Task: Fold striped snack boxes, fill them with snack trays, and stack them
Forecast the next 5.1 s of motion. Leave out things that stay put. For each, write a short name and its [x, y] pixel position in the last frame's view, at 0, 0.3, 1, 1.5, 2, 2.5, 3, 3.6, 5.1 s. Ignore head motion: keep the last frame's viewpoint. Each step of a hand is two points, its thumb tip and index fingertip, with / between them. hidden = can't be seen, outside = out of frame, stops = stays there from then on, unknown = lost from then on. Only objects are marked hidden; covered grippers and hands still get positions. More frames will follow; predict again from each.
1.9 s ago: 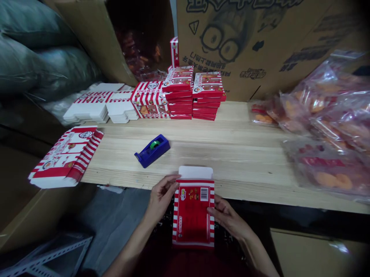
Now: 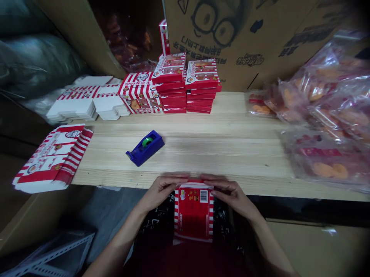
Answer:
red and white striped snack box: [194, 212] [195, 215] [194, 212] [193, 219] [193, 215] [193, 219] [204, 155] [206, 168] [205, 155]
snack tray in clear wrapper: [324, 158] [324, 158] [324, 158] [324, 158] [324, 158] [324, 158] [324, 158] [324, 158] [325, 145]
left hand: [182, 185]/[190, 182] [189, 186]/[194, 184] [186, 182]/[198, 179] [178, 195]/[189, 184] [135, 152]/[131, 157] [126, 157]/[126, 161] [148, 163]/[150, 156] [202, 159]/[187, 136] [193, 146]/[192, 135]
right hand: [211, 188]/[205, 183] [206, 188]/[201, 184] [204, 183]/[196, 179] [199, 193]/[191, 187] [200, 193]/[194, 188] [202, 195]/[196, 188] [232, 163]/[229, 154] [230, 174]/[220, 160] [314, 159]/[307, 155]

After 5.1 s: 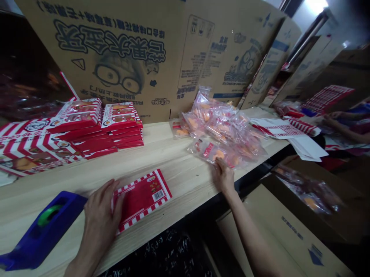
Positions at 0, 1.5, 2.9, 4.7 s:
red and white striped snack box: [140, 198] [133, 206] [132, 232] outside
snack tray in clear wrapper: [215, 153] outside outside outside
left hand: [122, 195]/[121, 181] outside [72, 260]/[77, 245] outside/[111, 275]
right hand: [216, 163]/[213, 161] [119, 228]/[100, 194] [147, 244]/[115, 221] unknown

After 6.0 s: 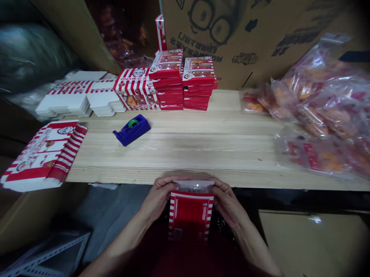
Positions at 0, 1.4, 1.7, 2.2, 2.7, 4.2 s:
red and white striped snack box: [191, 213] [189, 211] [189, 213] [189, 215] [191, 216] [196, 150]
left hand: [181, 186]/[185, 179] [186, 183]/[194, 180] [185, 185]/[193, 184] [179, 196]/[193, 186] [151, 165]/[155, 153] [117, 141]/[120, 143]
right hand: [207, 188]/[205, 182] [197, 184]/[191, 180] [198, 189]/[191, 184] [203, 203]/[194, 186] [196, 192]/[192, 189] [214, 147]/[207, 140]

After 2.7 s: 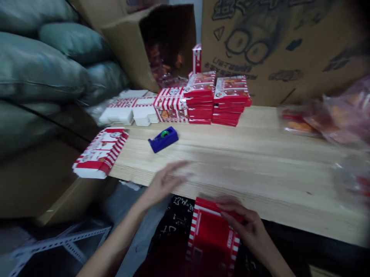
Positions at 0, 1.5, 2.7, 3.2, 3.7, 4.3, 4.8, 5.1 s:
red and white striped snack box: [214, 237] [225, 166] [260, 116] [229, 80] stops
red and white striped snack box: [100, 151] [100, 151] [90, 152] [92, 152] [93, 152] [213, 199] [226, 210] [215, 207]
left hand: [179, 174]/[183, 163] [153, 147]/[154, 149] [125, 140]/[111, 131] unknown
right hand: [221, 211]/[217, 207] [249, 167]/[241, 159] [300, 131]/[293, 111] [233, 92]/[225, 90] [238, 153]/[232, 149] [224, 205]/[216, 194] [236, 212]/[230, 201] [229, 222]/[228, 201]

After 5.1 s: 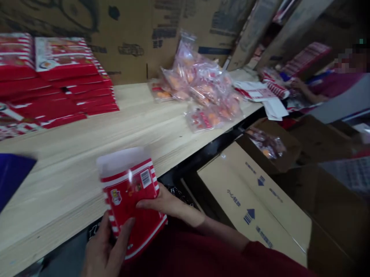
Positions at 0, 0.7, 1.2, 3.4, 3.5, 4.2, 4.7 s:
red and white striped snack box: [133, 202] [125, 206] [115, 227] [134, 216] [127, 218] [106, 237] [105, 241]
left hand: [133, 219]/[128, 213] [110, 212]/[101, 193] [93, 206]/[93, 190] [104, 196]/[104, 200] [98, 194]/[91, 189] [93, 201]/[104, 189] [94, 202]/[100, 188]
right hand: [133, 212]/[133, 191] [140, 197]/[138, 190] [126, 216]/[131, 199] [133, 179]/[136, 180] [134, 176]/[137, 177] [129, 181]/[124, 180] [130, 179]/[125, 171]

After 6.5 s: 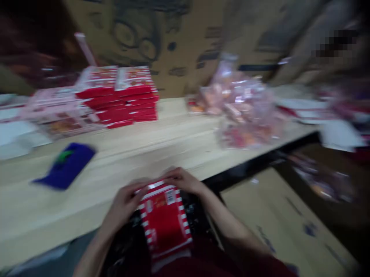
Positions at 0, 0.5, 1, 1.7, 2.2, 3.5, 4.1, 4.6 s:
red and white striped snack box: [165, 221] [176, 219] [186, 218] [161, 232] [162, 222] [170, 209] [162, 232] [154, 226]

